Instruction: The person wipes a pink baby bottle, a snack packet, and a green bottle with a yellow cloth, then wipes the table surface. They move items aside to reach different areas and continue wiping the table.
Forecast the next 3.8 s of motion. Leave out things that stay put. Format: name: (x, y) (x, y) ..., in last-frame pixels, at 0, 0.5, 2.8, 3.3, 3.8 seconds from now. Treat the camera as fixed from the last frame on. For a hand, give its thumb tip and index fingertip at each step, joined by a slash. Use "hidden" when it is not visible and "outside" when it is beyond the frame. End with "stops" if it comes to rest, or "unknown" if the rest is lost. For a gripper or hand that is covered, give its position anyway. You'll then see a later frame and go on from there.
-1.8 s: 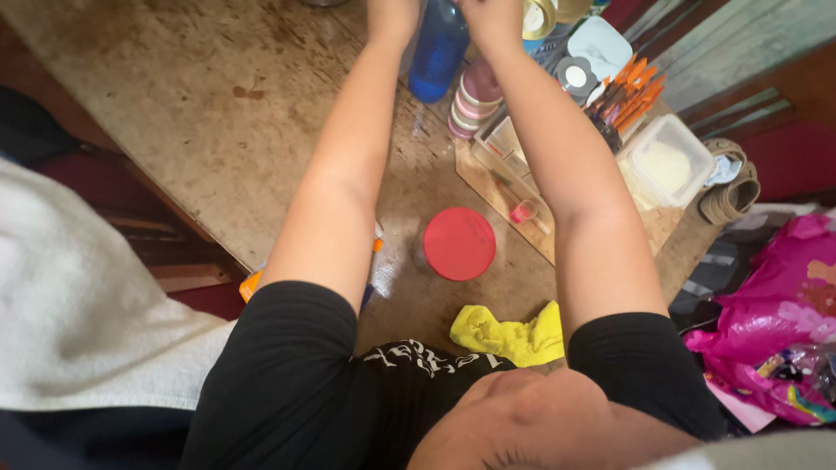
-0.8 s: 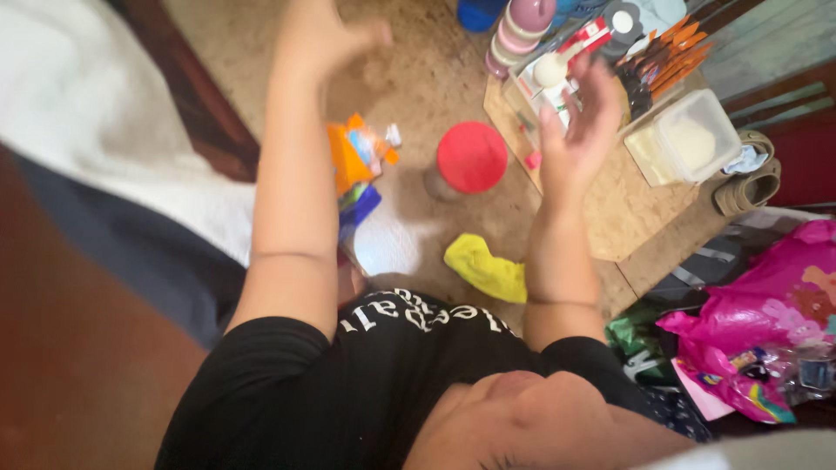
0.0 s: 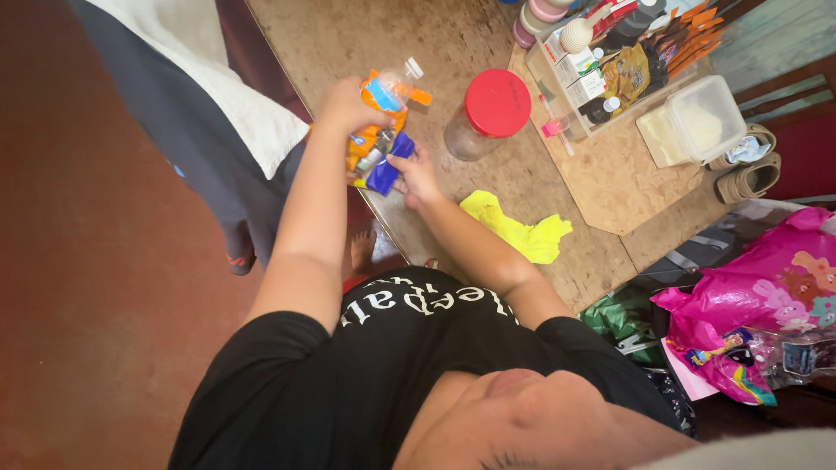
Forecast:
bunch of clear plastic bottle and empty snack packets: (381, 124) (365, 114) (517, 37) (491, 31) (494, 18)
left hand: (387, 125)/(369, 98) (363, 111)/(335, 74) (482, 99)/(472, 39) (463, 94)/(448, 36) (464, 80)/(446, 23)
right hand: (388, 157)/(402, 141) (436, 166)/(459, 159) unknown

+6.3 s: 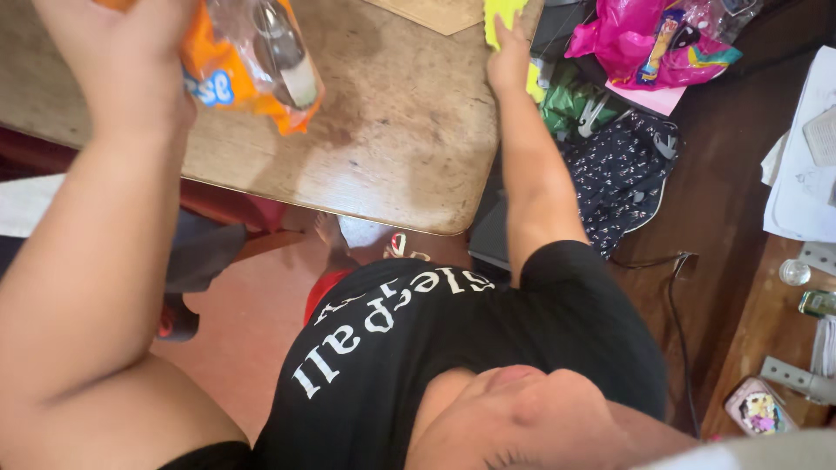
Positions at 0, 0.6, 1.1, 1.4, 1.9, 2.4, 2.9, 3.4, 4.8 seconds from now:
bunch of clear plastic bottle and empty snack packets: (248, 55) (81, 129) outside outside outside outside outside outside outside
yellow cloth: (507, 26) (449, 24) (260, 80) (276, 41) (168, 21) outside outside (90, 94) (79, 3)
right hand: (491, 49)/(487, 24) (443, 49)/(443, 27) (280, 108)/(259, 91) (292, 70)/(281, 38) (180, 39)/(156, 5) outside outside (96, 108)/(56, 94) (68, 5)/outside

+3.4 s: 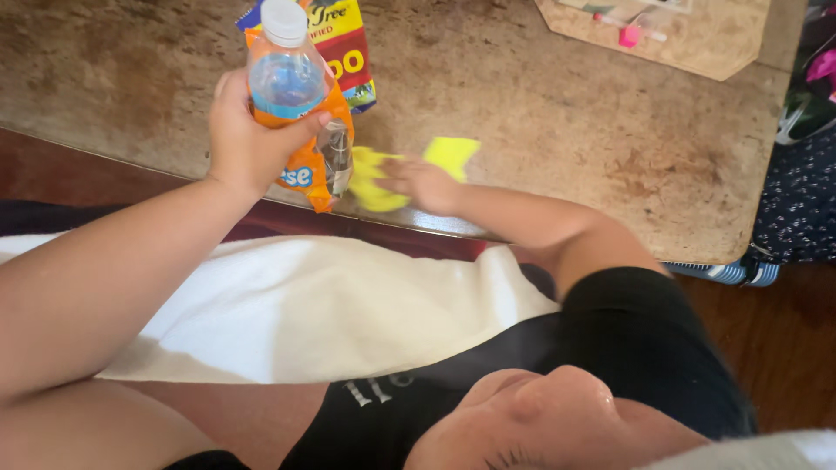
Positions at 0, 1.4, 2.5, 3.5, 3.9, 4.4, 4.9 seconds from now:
bunch of clear plastic bottle and empty snack packets: (303, 94) (91, 128) outside outside outside outside outside
yellow cloth: (398, 175) (411, 103) (229, 151) (229, 109) (148, 89) outside (212, 21)
left hand: (323, 120)/(279, 85) (67, 73)/(41, 55) outside outside outside outside outside
right hand: (410, 188)/(386, 182) (435, 109)/(414, 72) (240, 177)/(193, 146) (229, 125)/(221, 95) (152, 105)/(123, 66) (128, 23)/outside (215, 38)/(214, 4)

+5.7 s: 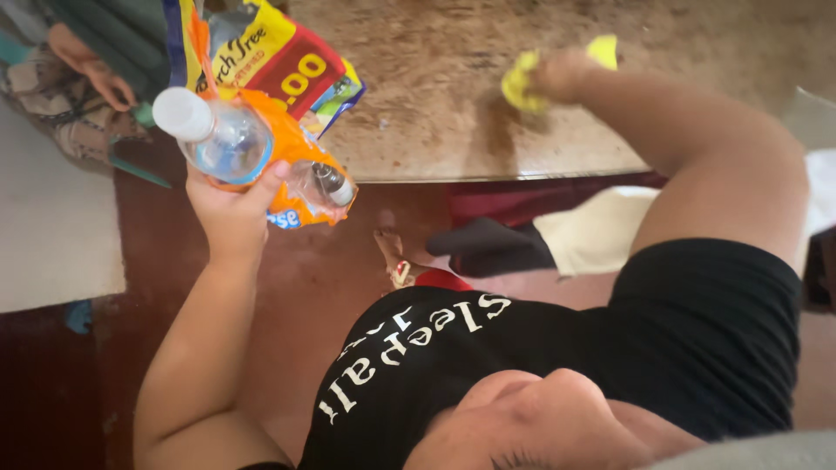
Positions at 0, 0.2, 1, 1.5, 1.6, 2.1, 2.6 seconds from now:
bunch of clear plastic bottle and empty snack packets: (259, 128) (354, 137) (418, 169) (376, 112) (380, 116) (385, 134) (396, 144)
yellow cloth: (533, 78) (522, 63) (531, 125) (486, 107) (489, 105) (419, 151) (452, 202)
left hand: (286, 164)/(229, 118) (373, 166)/(329, 129) (424, 176)/(400, 155) (381, 127)/(358, 104) (383, 130)/(359, 107) (393, 135)/(373, 120) (401, 143)/(380, 127)
right hand: (532, 96)/(527, 90) (541, 68)/(514, 61) (533, 121)/(534, 119) (499, 103)/(478, 97) (498, 104)/(480, 96) (423, 163)/(412, 159) (458, 201)/(443, 201)

